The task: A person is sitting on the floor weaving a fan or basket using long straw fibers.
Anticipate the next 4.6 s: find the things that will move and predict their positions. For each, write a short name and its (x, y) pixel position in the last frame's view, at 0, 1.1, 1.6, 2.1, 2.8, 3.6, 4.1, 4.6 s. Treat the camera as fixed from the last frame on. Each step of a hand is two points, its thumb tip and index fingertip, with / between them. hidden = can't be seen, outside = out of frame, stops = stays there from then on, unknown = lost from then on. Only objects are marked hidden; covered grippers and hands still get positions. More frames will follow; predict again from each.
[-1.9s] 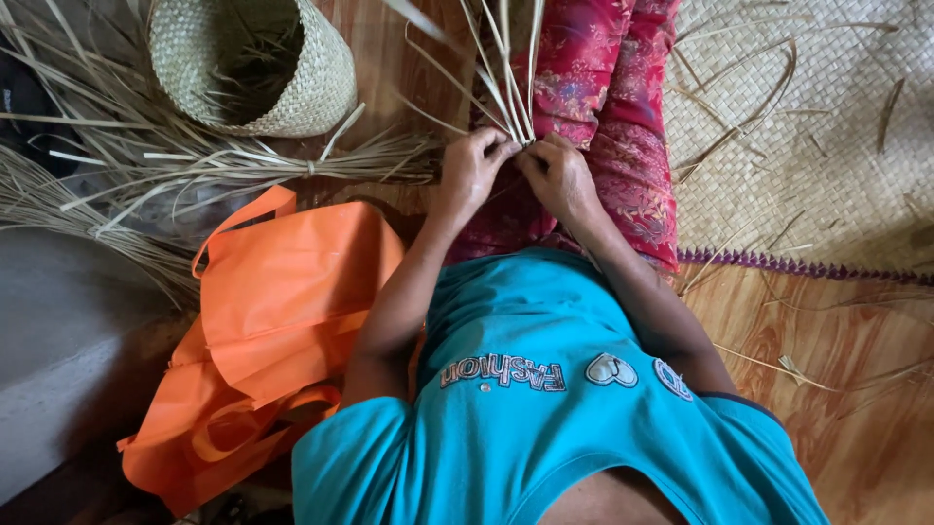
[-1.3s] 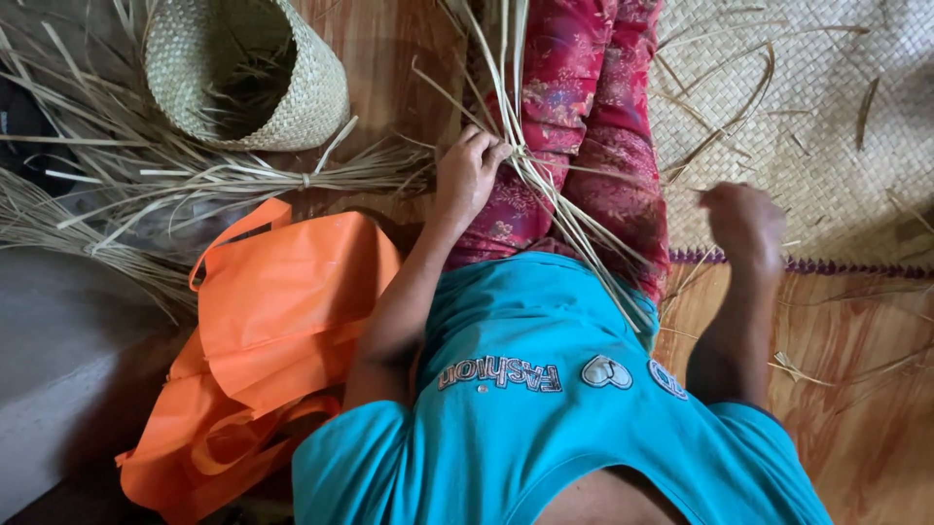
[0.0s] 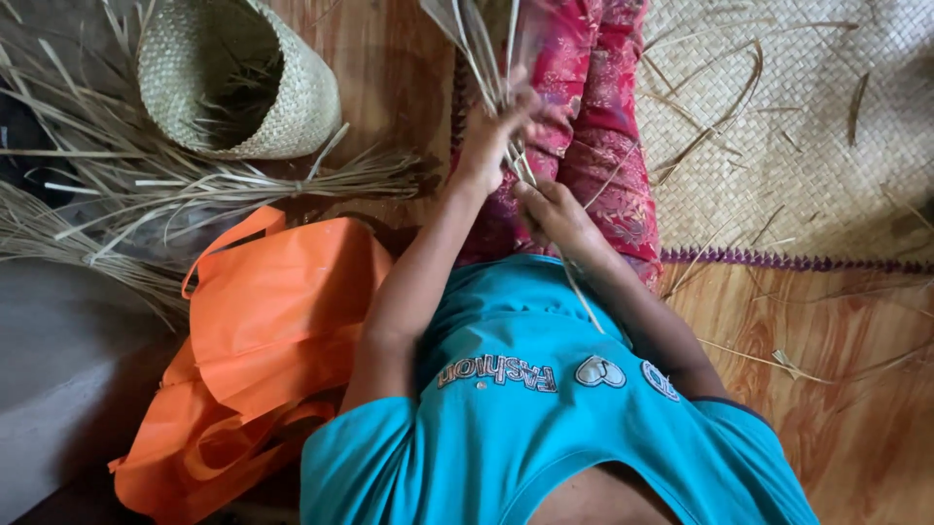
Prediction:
left hand: (539, 100)/(522, 70) (504, 155)/(493, 164) (501, 149)/(494, 153) (510, 152)/(498, 157) (504, 146)/(496, 152) (505, 142)/(492, 148) (481, 157)/(482, 150) (501, 152)/(493, 153)
right hand: (519, 183)/(521, 209) (506, 203)/(514, 223) (588, 214)/(592, 196) (518, 152)/(518, 142) (524, 149)/(525, 145) (512, 176)/(531, 151) (523, 203)/(519, 154) (511, 223)/(518, 167)

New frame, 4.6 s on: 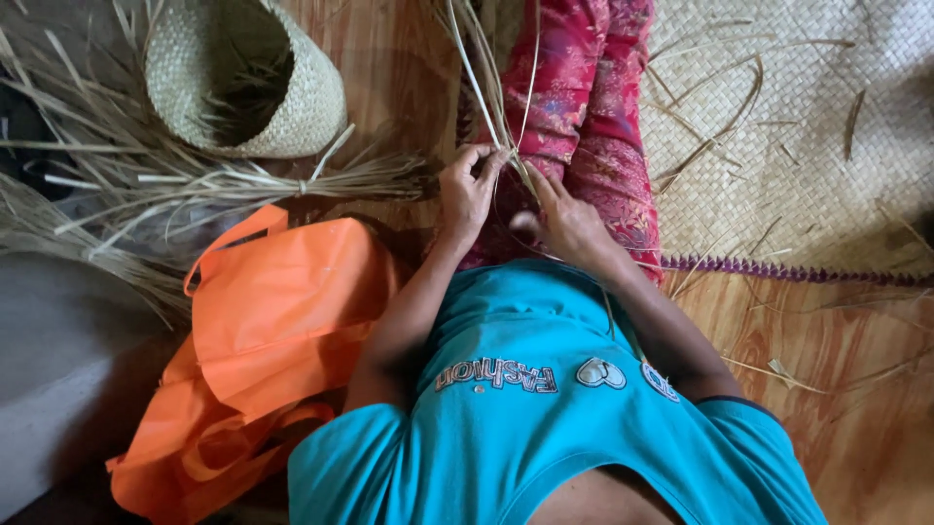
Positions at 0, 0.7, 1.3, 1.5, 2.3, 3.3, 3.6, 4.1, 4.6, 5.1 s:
partly woven bunch of straw strips: (512, 155) (521, 158) (562, 177) stops
long curved straw strip: (737, 115) (737, 115) hidden hidden (644, 126) (764, 147) (778, 144) (822, 70) outside outside
thin pale straw strip: hidden (762, 49) (762, 49) (762, 49) (762, 49) (762, 49) (701, 76) (741, 66) (804, 68) (859, 63)
left hand: (511, 152)/(503, 153) (507, 159)/(492, 149) (458, 164)/(450, 162) (501, 156)/(504, 148) (739, 238)/(740, 235) (600, 165)/(602, 155) (625, 142)/(630, 133) (647, 128)/(647, 124) (743, 105)/(746, 95) (740, 58)/(731, 64)
right hand: (519, 224)/(526, 169) (742, 235)/(734, 218) (726, 114)/(728, 114) (784, 122)/(780, 124) (731, 245)/(727, 243) (804, 221)/(817, 214) (830, 214)/(850, 211) (916, 181)/outside (780, 115)/(788, 103) (793, 47)/(789, 26)

